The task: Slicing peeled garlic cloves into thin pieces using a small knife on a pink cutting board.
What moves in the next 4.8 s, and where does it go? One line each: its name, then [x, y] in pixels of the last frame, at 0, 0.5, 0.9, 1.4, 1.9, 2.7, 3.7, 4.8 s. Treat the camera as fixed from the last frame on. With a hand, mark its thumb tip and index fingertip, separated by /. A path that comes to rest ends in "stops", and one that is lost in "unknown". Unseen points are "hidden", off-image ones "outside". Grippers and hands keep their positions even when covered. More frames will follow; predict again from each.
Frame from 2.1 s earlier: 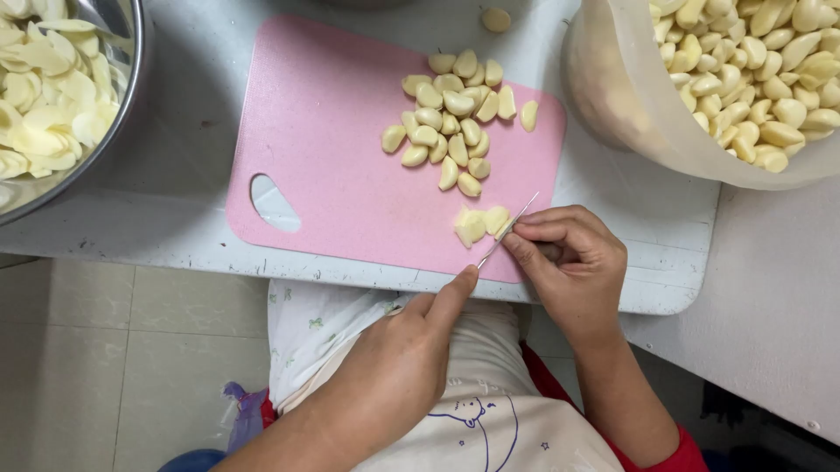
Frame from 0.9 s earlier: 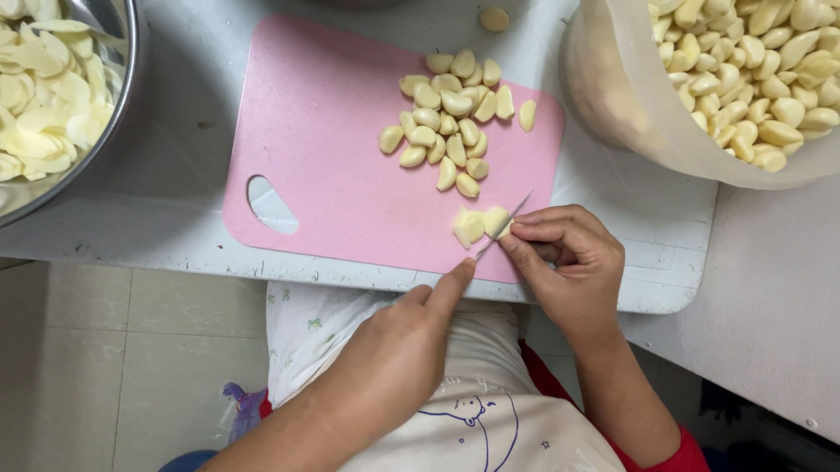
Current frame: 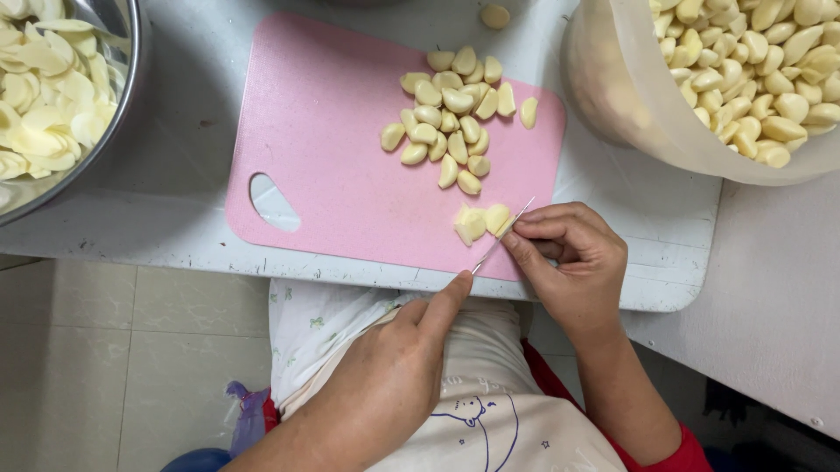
small paring knife: [493, 245] [503, 233] [490, 247] [491, 240] [493, 247] [491, 248] [495, 246] [505, 230]
left hand: [424, 354]/[464, 273] [427, 336]/[473, 260] [418, 353]/[462, 270] [425, 344]/[464, 264] [421, 347]/[465, 270] [421, 350]/[464, 271] [427, 351]/[464, 271] [438, 326]/[482, 251]

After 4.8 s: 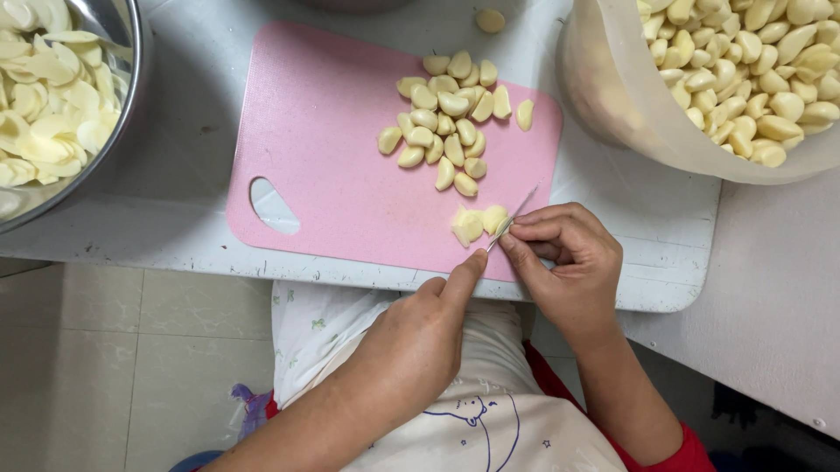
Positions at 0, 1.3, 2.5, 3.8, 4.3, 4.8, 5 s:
small paring knife: [503, 231] [457, 252] [487, 253] [489, 240] [492, 249] [493, 245] [496, 241]
peeled garlic clove: [507, 228] [505, 125] stops
peeled garlic clove: [475, 168] [490, 174] [506, 227] stops
left hand: [437, 327]/[480, 252] [419, 324]/[437, 274] [429, 350]/[456, 280] [419, 345]/[461, 264] [424, 356]/[462, 276] [422, 352]/[462, 272] [426, 349]/[467, 267]
right hand: [503, 237]/[513, 233] [489, 174]/[489, 160] [504, 239]/[515, 230] stops

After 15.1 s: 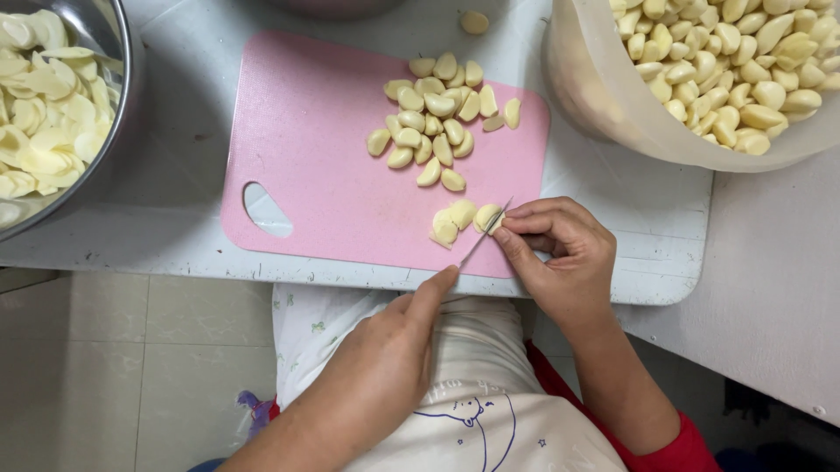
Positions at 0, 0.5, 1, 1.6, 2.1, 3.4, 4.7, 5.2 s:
small paring knife: [475, 245] [480, 249] [486, 238] [493, 228] [482, 247] [494, 228] [468, 259] [463, 260]
peeled garlic clove: [496, 223] [497, 221] [498, 223] [496, 223] [497, 222] [499, 223] [508, 191] [522, 129]
left hand: [420, 343]/[450, 270] [424, 350]/[453, 273] [432, 340]/[461, 264] [427, 330]/[470, 249] [424, 353]/[454, 273] [448, 314]/[476, 250] [434, 305]/[456, 270] [428, 305]/[451, 273]
right hand: [494, 232]/[506, 227] [494, 231]/[505, 228] [497, 230]/[507, 229] [493, 230]/[504, 227] [497, 229]/[507, 228] [498, 229]/[506, 229] [529, 195]/[512, 194] [536, 169]/[518, 166]

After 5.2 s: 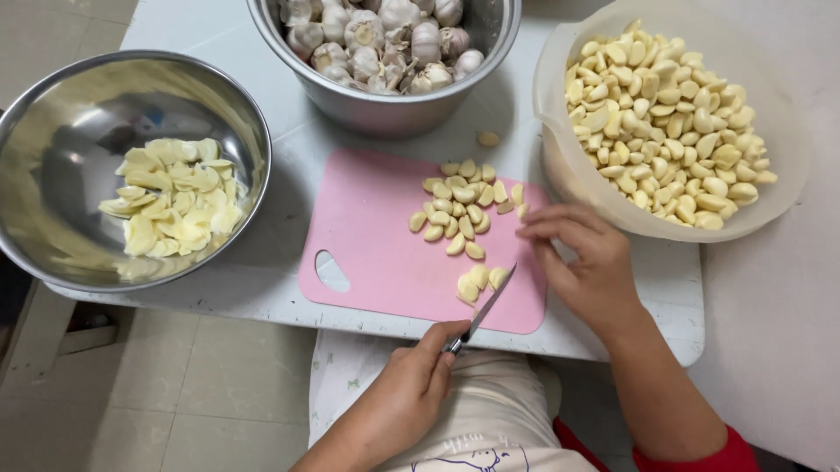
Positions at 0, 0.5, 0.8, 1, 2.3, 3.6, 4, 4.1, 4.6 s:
small paring knife: [478, 317] [479, 312] [480, 312] [480, 312] [472, 305] [494, 293] [494, 295] [494, 294] [500, 285]
peeled garlic clove: [475, 250] [475, 250] [475, 250] [475, 250] [518, 258] [505, 279] stops
left hand: [448, 355]/[467, 329] [450, 351]/[467, 325] [450, 353]/[470, 326] [449, 353]/[470, 328] [444, 357]/[460, 321] [453, 377]/[472, 318] [448, 384]/[472, 318] [449, 383]/[472, 317] [448, 378]/[478, 310]
right hand: [531, 242]/[517, 240] outside outside outside [530, 268]/[524, 249] [504, 286]/[513, 276] stops

